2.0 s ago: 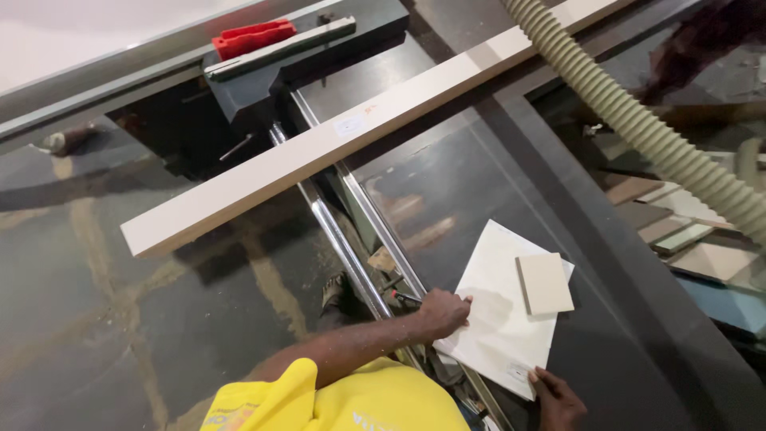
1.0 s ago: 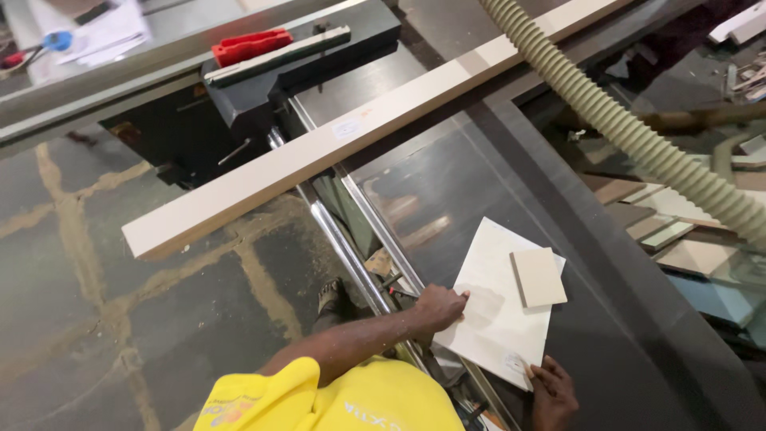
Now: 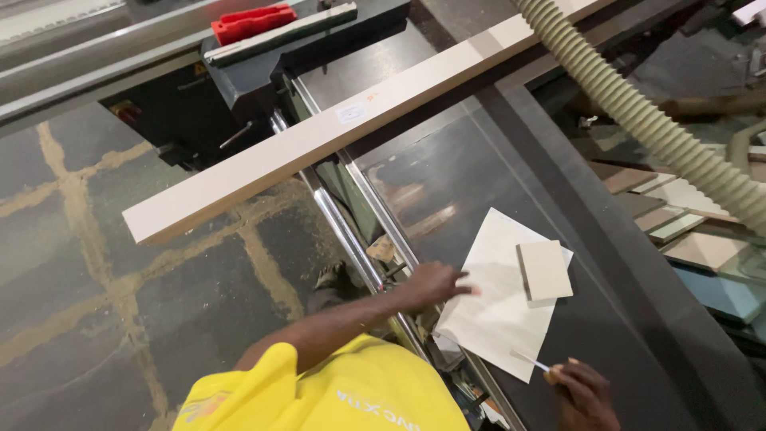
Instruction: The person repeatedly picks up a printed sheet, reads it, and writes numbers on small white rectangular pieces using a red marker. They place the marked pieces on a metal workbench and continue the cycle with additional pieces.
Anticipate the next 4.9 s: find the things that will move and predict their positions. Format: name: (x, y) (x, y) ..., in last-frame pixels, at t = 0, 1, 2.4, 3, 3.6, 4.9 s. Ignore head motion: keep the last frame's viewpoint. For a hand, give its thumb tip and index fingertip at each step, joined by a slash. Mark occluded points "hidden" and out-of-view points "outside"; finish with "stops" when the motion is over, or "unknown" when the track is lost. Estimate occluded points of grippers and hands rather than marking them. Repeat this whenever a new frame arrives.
black marker with red end: hidden hidden (191, 206) (187, 218) (285, 182) (344, 156)
long beige strip: hidden (385, 43) (302, 108) (315, 116) (299, 87) (299, 87)
small white sticker label: (530, 360) (460, 266) (356, 193) (331, 116) (380, 137) (351, 82)
left hand: (475, 291)/(462, 280) (202, 107)/(226, 138) (285, 203)/(256, 165) (274, 211)/(247, 173) (359, 172)/(346, 136) (298, 134)/(319, 147)
right hand: (548, 376)/(556, 371) (476, 260)/(480, 250) (368, 168)/(372, 169) (341, 96)/(340, 88) (379, 117)/(381, 113) (321, 150)/(324, 129)

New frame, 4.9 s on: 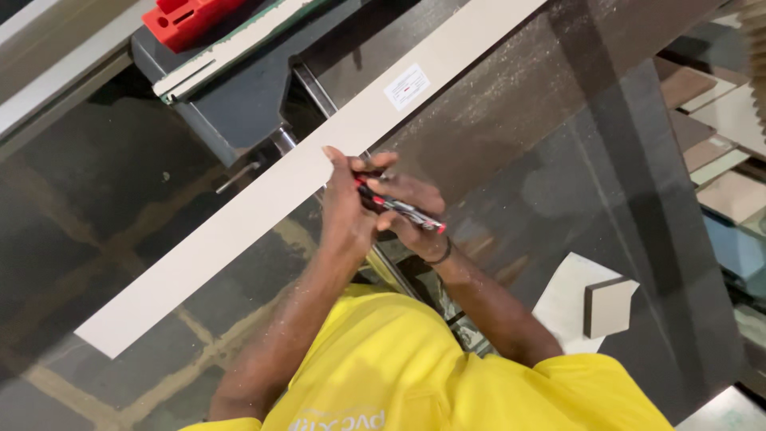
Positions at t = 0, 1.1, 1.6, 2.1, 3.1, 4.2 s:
black marker with red end: (402, 208) (478, 76) (483, 74) (483, 73) (453, 265) (486, 328)
red marker cap: (360, 184) (226, 234) (230, 235) (229, 236) (420, 225) (477, 287)
long beige strip: (335, 144) (337, 148) (348, 144) (351, 140) (506, 2) (506, 2)
left hand: (324, 156)/(357, 173) (236, 211)/(235, 221) (240, 210)/(237, 217) (237, 211)/(237, 214) (398, 181)/(438, 199) (474, 249)/(497, 272)
right hand: (378, 222)/(377, 182) (442, 67)/(445, 63) (451, 64)/(454, 59) (451, 60)/(453, 59) (428, 254)/(439, 245) (477, 318)/(492, 314)

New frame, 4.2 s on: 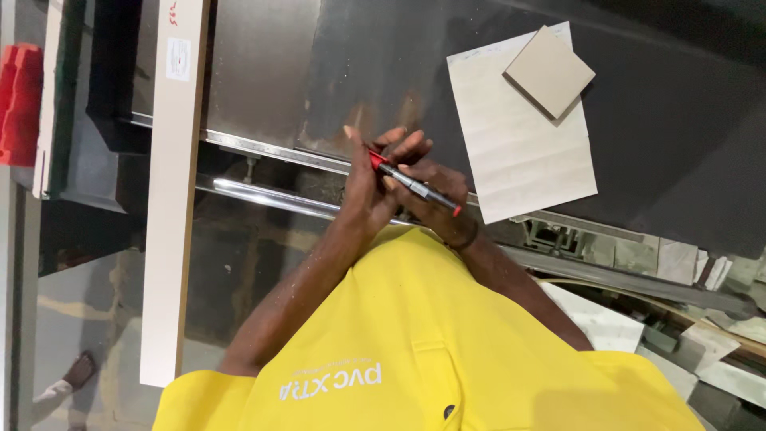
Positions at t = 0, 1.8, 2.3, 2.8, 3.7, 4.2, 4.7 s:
red marker cap: (376, 159) hidden hidden hidden (283, 290) hidden hidden
long beige strip: hidden outside outside outside (287, 85) (281, 131) (272, 165)
left hand: (345, 131)/(397, 134) (219, 187)/(202, 190) unknown
right hand: (394, 184)/(401, 169) outside outside outside (291, 249)/(299, 229) (294, 231)/(297, 223) (267, 203)/(268, 199)

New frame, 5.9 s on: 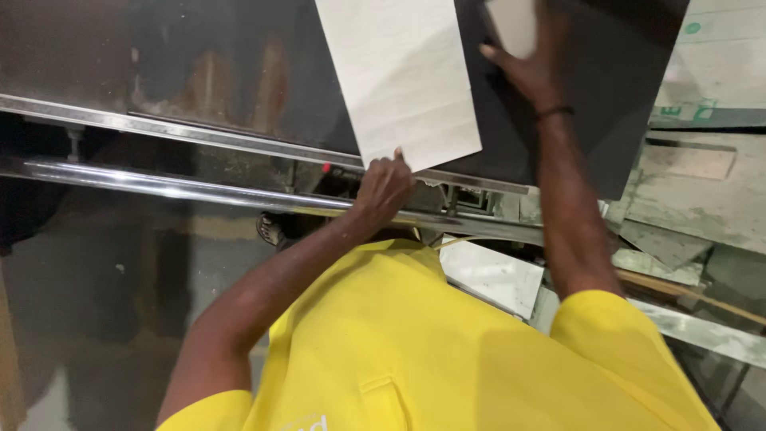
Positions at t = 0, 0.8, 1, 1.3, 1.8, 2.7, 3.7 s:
black marker with red end: (342, 172) (361, 196) (366, 202) (373, 212) (323, 242) (310, 228) hidden
red marker cap: hidden outside hidden hidden hidden (269, 179) (293, 72)
small square beige block: (512, 24) (582, 50) (582, 50) (582, 50) (553, 63) (481, 111) (481, 111)
blank label backing sheet: (401, 78) outside outside outside outside stops
printed label sheets: hidden (408, 101) (493, 93) (461, 51) (382, 72) (379, 65) (377, 59)
small white sticker label: hidden hidden hidden outside (321, 8) hidden hidden
left hand: (401, 170)/(399, 152) outside unknown
right hand: (477, 49)/outside (464, 108)/(463, 100) (531, 131)/(532, 121) (518, 109)/(512, 94) (523, 86)/(582, 33) (369, 175)/(356, 154) (409, 142)/(412, 139)

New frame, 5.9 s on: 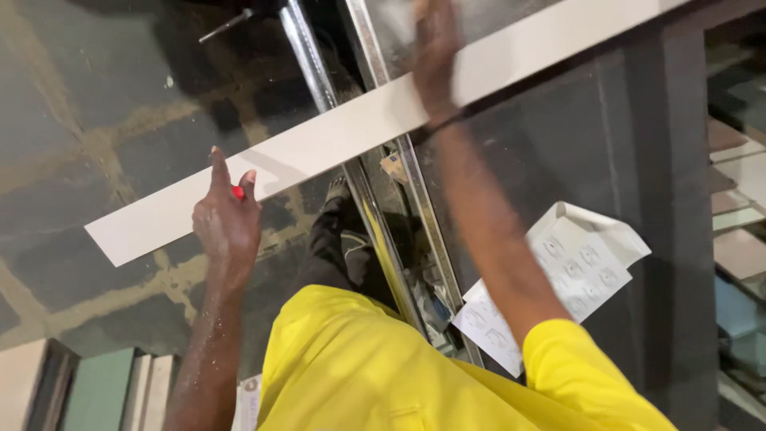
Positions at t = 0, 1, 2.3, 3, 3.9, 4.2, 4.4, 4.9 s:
black marker with red end: hidden hidden (512, 128) (505, 105) (547, 195) (547, 344) (595, 330) (599, 293)
red marker cap: (238, 192) (246, 194) (182, 174) (218, 187) (216, 210) (409, 267) hidden hidden
printed label sheets: (563, 285) (563, 285) (563, 285) (563, 285) (563, 285) (563, 285) (575, 324) (552, 308)
long beige strip: (401, 108) (373, 133) (376, 128) (381, 127) (357, 140) (360, 146) stops
left hand: (255, 174)/(215, 149) (262, 176)/(229, 153) (187, 147)/(198, 158) (223, 161)/(227, 170) (230, 173)/(225, 161) (438, 263)/(435, 266) (524, 302)/(509, 294) (508, 272)/(508, 260)
right hand: (373, 22)/outside (409, 140)/(424, 81) (488, 116)/(489, 103) (476, 92)/(479, 86) (522, 163)/(531, 149) (549, 319)/(552, 303) (587, 310)/(600, 302) (567, 281)/(607, 271)

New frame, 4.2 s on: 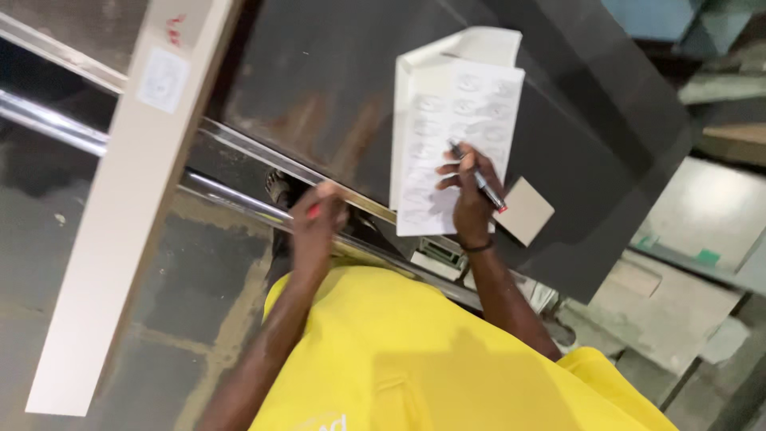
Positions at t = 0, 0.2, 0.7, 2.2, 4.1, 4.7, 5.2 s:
black marker with red end: (479, 178) (512, 133) (500, 98) (555, 105) (144, 84) outside (265, 18)
printed label sheets: (452, 144) (463, 147) (451, 147) (468, 149) (417, 155) stops
long beige strip: hidden (299, 149) (299, 149) (299, 149) (149, 131) (176, 113) (189, 98)
small white sticker label: (468, 83) (468, 83) (468, 83) (516, 73) (67, 139) (192, 43) (169, 57)
left hand: (332, 189)/(340, 192) (433, 161)/(422, 162) (419, 142)/(409, 133) unknown
right hand: (464, 157)/(461, 141) (493, 122)/(500, 106) (467, 110)/(490, 72) (526, 79)/(541, 77) (144, 77)/(116, 64) outside (232, 23)/(225, 6)

